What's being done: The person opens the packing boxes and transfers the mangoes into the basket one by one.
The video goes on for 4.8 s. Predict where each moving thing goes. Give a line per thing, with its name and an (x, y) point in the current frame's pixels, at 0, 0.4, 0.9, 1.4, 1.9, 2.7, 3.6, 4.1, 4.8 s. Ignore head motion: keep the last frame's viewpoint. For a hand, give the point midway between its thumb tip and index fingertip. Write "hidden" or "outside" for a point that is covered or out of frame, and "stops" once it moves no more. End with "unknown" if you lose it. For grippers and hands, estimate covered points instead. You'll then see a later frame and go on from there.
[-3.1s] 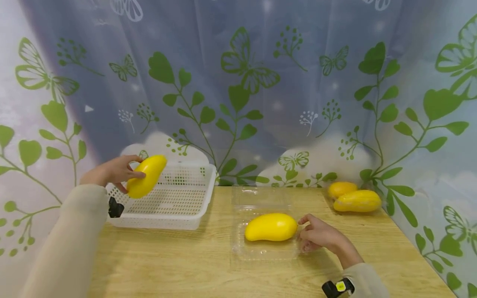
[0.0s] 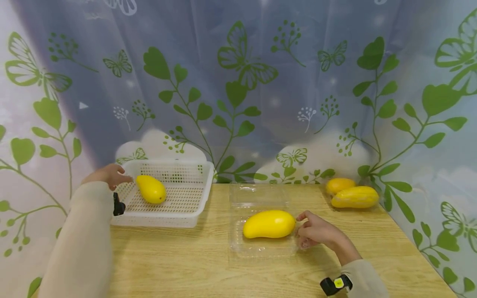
left hand: (134, 174) (147, 169) (169, 165) (195, 165) (225, 179) (245, 192) (262, 205) (269, 207) (270, 210)

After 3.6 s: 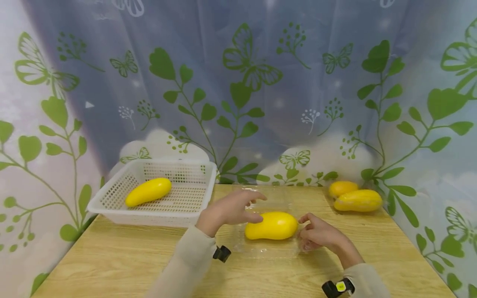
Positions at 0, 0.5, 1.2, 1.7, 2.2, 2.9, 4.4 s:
left hand: (264, 206) (271, 208) (272, 212) (269, 217) (267, 221) (272, 218) (270, 213)

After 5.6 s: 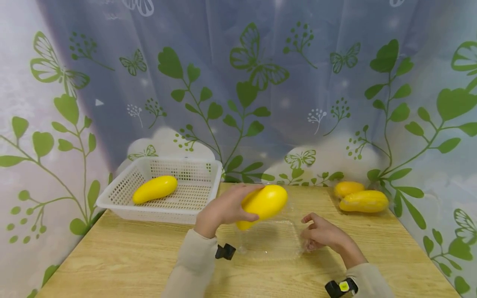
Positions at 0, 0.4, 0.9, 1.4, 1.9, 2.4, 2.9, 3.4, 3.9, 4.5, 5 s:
yellow mango: (263, 205) (254, 200) (247, 196) (244, 195) (243, 195) (243, 195) (242, 195) (243, 195) (243, 194) stops
left hand: (261, 198) (253, 194) (247, 192) (243, 190) (243, 190) (242, 190) (242, 189) (242, 190) (242, 189) (240, 186) (240, 185)

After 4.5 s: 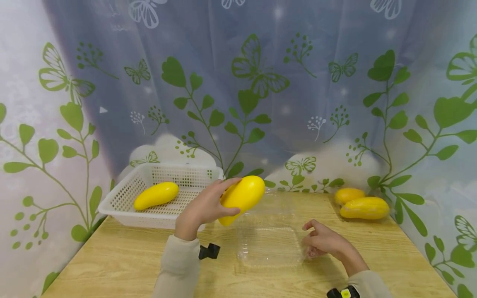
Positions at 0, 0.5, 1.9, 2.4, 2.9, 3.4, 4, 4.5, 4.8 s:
yellow mango: (241, 198) (242, 197) (219, 186) (211, 183) (205, 178) (196, 179) (186, 178) (180, 182) (178, 185)
left hand: (241, 192) (241, 190) (218, 182) (213, 178) (207, 173) (201, 172) (193, 170) (187, 174) (184, 178)

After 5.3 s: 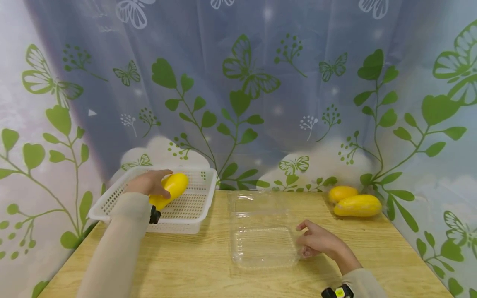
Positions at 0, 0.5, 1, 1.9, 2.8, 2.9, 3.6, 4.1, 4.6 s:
yellow mango: (169, 190) (170, 196) (165, 196) (161, 197) stops
left hand: (174, 183) (173, 189) (168, 190) (164, 191) (177, 175) (181, 172) (210, 170) (226, 191) (233, 212)

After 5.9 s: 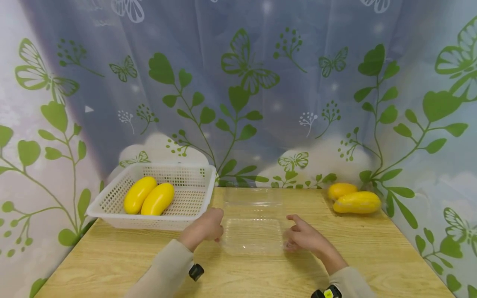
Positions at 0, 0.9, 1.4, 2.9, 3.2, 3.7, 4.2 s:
clear box packed with two mangoes: (354, 199) (354, 199) (354, 199) (343, 205) (337, 212) (330, 223) (329, 228)
left hand: (222, 225) (235, 204) (249, 200) (256, 205) (264, 205) (284, 208) (304, 216)
right hand: (283, 220) (308, 208) (358, 191) (352, 196) (347, 204) (341, 217) (339, 218)

